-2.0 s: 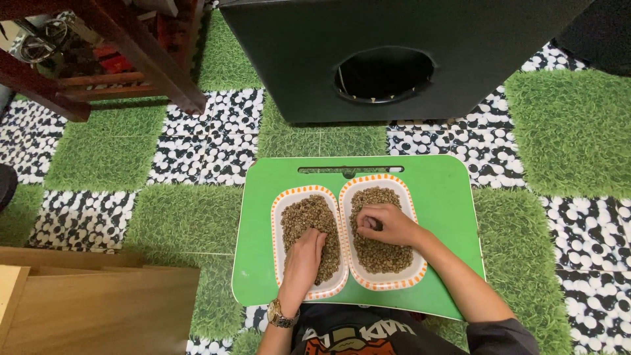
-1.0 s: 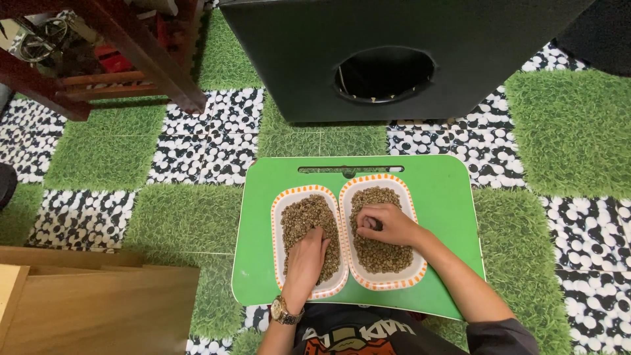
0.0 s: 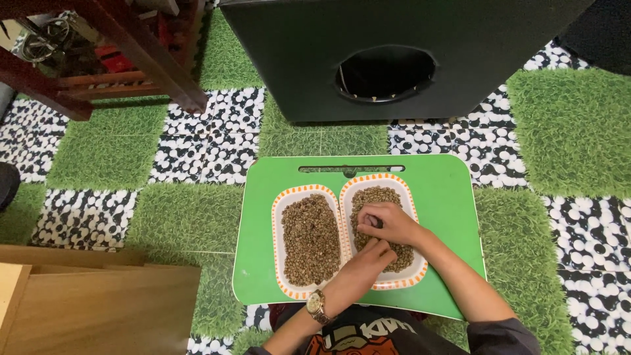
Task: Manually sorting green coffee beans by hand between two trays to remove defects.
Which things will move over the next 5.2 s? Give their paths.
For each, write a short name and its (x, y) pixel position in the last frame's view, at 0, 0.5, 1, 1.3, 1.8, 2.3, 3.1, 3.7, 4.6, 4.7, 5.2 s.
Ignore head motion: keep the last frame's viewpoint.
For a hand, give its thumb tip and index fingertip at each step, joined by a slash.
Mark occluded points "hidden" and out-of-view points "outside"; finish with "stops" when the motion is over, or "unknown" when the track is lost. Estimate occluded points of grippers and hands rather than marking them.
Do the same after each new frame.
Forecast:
small handful of green coffee beans: hidden hidden hidden hidden hidden (311, 255) (310, 259) (309, 258) (354, 240) stops
left hand: (373, 270)/(392, 261) (353, 262)/(360, 261) (308, 275)/(308, 265) (308, 274)/(315, 263) (315, 259)/(316, 256) (315, 244)/(323, 247) (303, 234)/(311, 247) (298, 232)/(306, 249) (357, 232)/(364, 214) stops
right hand: (360, 228)/(362, 225) (360, 228)/(361, 224) (359, 229)/(361, 226) (359, 229)/(360, 226) (360, 229)/(361, 226) (360, 230)/(361, 227) (360, 230)/(361, 226) (360, 230)/(362, 227) (358, 234)/(354, 212) (359, 233)/(356, 215) (362, 229)/(357, 218)

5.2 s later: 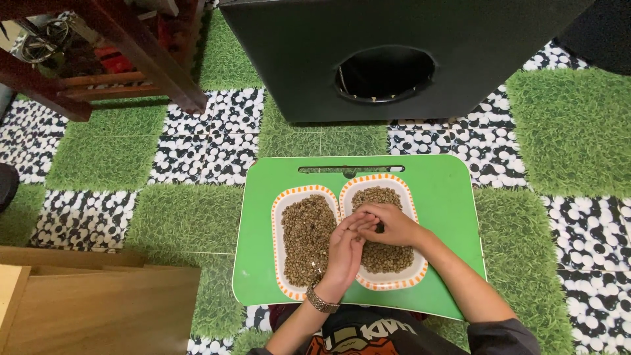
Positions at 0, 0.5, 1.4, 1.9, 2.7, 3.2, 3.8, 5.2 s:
right hand: (360, 229)/(355, 219) (357, 229)/(355, 209) (357, 229)/(358, 223) (362, 232)/(365, 227) (361, 245)/(361, 233) (368, 235)/(366, 229) (380, 227)/(378, 224) (359, 238)/(355, 233)

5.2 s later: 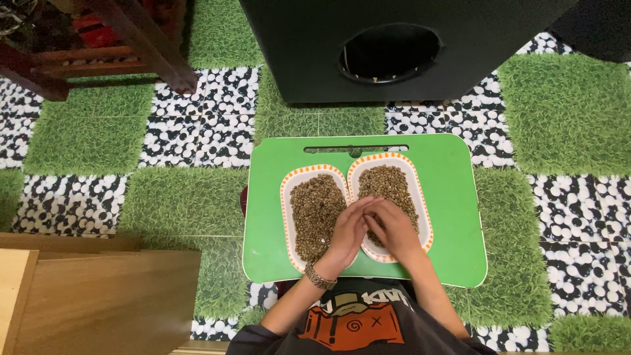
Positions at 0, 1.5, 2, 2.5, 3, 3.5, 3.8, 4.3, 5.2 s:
left hand: (362, 209)/(373, 196) (373, 215)/(377, 197) (367, 211)/(375, 198) (369, 214)/(376, 201) stops
right hand: (367, 217)/(363, 212) (382, 212)/(376, 208) (371, 222)/(372, 211) (377, 216)/(373, 211) (376, 218)/(376, 211) (376, 218)/(380, 209) (372, 218)/(372, 210) (375, 215)/(376, 208) (374, 217)/(380, 206)

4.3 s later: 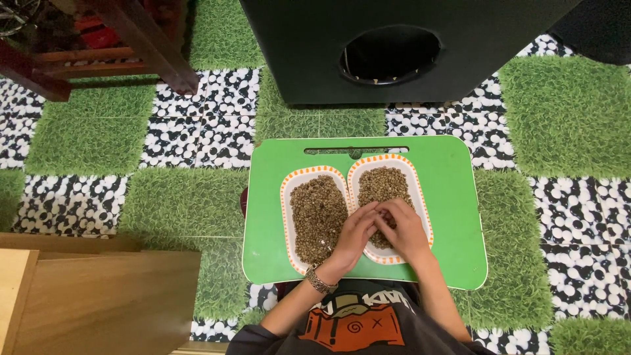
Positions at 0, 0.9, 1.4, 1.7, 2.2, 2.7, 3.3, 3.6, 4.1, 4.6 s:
left hand: (371, 216)/(376, 202) (372, 217)/(378, 202) (372, 218)/(378, 203) (373, 218)/(377, 202) (364, 213)/(369, 200) (352, 218)/(352, 200) (333, 225)/(326, 213) (334, 226)/(328, 216) (330, 225)/(328, 219) (330, 223)/(329, 222)
right hand: (374, 216)/(376, 209) (374, 218)/(380, 207) (390, 208)/(388, 205) (369, 225)/(374, 209) (357, 225)/(361, 217) (342, 230)/(343, 222) (341, 228)/(340, 220) (337, 228)/(336, 218) (333, 224)/(336, 222) (330, 226)/(335, 224)

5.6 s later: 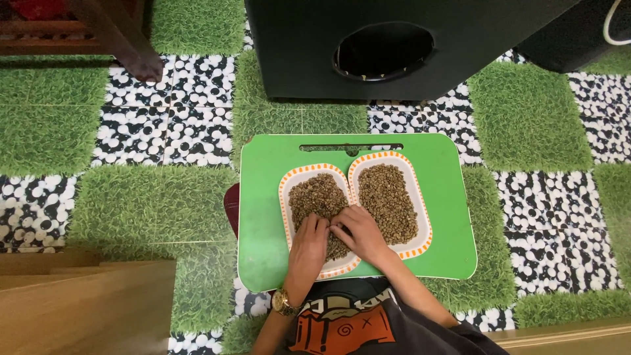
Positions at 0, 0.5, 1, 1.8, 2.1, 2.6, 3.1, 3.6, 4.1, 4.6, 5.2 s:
left hand: (328, 229)/(328, 226) (329, 230)/(327, 228) (330, 233)/(331, 229) (335, 239)/(329, 234) (338, 240)/(328, 231) (338, 239)/(327, 230) (340, 235)/(328, 235) (342, 234)/(329, 224) (330, 225)/(327, 209) (323, 233)/(326, 222) (329, 225)/(327, 228)
right hand: (332, 229)/(334, 224) (370, 218)/(372, 214) (334, 232)/(340, 226) (337, 235)/(336, 232) (339, 238)/(339, 234) (340, 236)/(339, 234) (341, 232)/(340, 234) (382, 215)/(381, 208) (341, 214)/(334, 199) (330, 226)/(326, 216) (330, 221)/(327, 218)

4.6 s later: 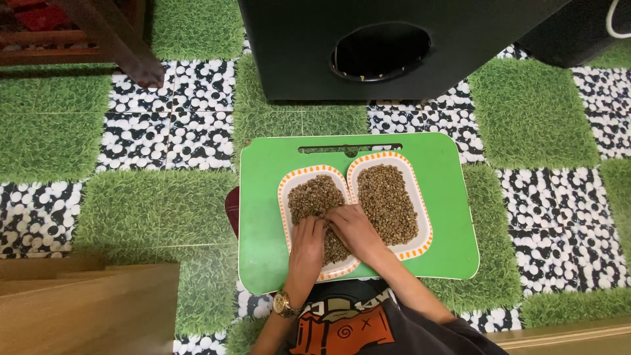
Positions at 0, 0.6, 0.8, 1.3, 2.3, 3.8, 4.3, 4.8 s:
left hand: (322, 234)/(325, 223) (328, 226)/(327, 230) (327, 225)/(327, 228) (326, 228)/(325, 229) (336, 245)/(336, 232) (336, 242)/(331, 242) (333, 244)/(327, 241) (332, 231)/(324, 228)
right hand: (330, 228)/(326, 217) (330, 222)/(326, 220) (329, 222)/(326, 218) (333, 221)/(331, 218) (335, 238)/(340, 236) (371, 221)/(373, 216) (333, 242)/(334, 239) (336, 239)/(332, 228)

